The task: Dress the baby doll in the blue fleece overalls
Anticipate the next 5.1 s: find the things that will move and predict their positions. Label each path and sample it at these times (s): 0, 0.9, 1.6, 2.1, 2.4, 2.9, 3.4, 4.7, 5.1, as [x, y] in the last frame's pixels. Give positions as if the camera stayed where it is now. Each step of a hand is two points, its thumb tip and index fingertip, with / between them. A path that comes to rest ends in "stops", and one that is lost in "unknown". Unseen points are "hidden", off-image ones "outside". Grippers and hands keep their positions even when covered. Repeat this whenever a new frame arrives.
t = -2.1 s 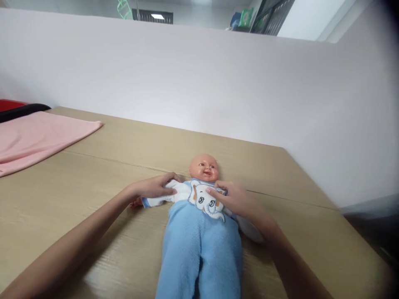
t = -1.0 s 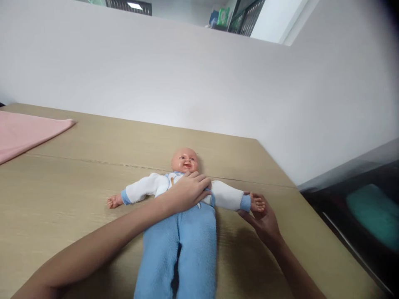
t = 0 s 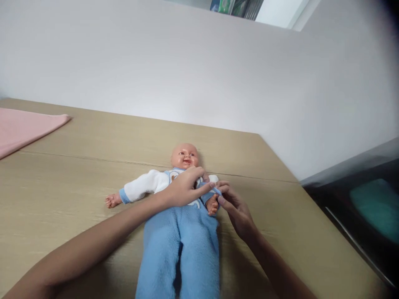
left hand: [214, 183]/[207, 185] [206, 182]/[204, 184] [202, 177]/[202, 177] [195, 177]/[197, 177] [193, 177]/[199, 176] [199, 178]/[203, 175] [214, 213]/[208, 204] [206, 202]/[214, 202] [212, 201]/[215, 195]
right hand: [218, 195]/[216, 199] [212, 201]/[216, 188] unknown

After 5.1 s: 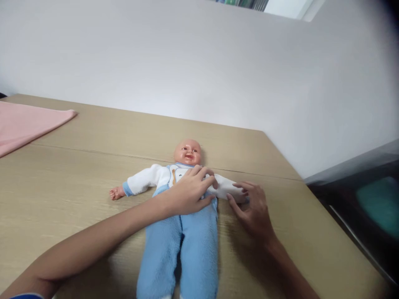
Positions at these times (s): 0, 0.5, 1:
left hand: [214, 195]/[217, 189] [219, 199]/[218, 179] [205, 173]/[205, 162]
right hand: [229, 194]/[233, 188] [233, 203]/[241, 188] [215, 204]/[211, 191]

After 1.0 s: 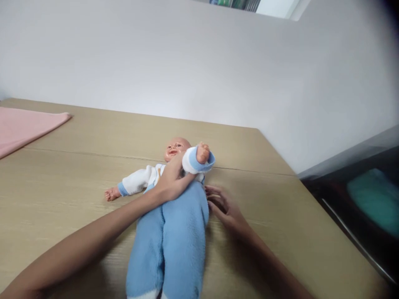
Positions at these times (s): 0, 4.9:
baby doll in white top: [175, 187] [147, 169]
blue fleece overalls: [171, 223] [130, 200]
right hand: [209, 201]/[206, 189] [161, 192]/[163, 196]

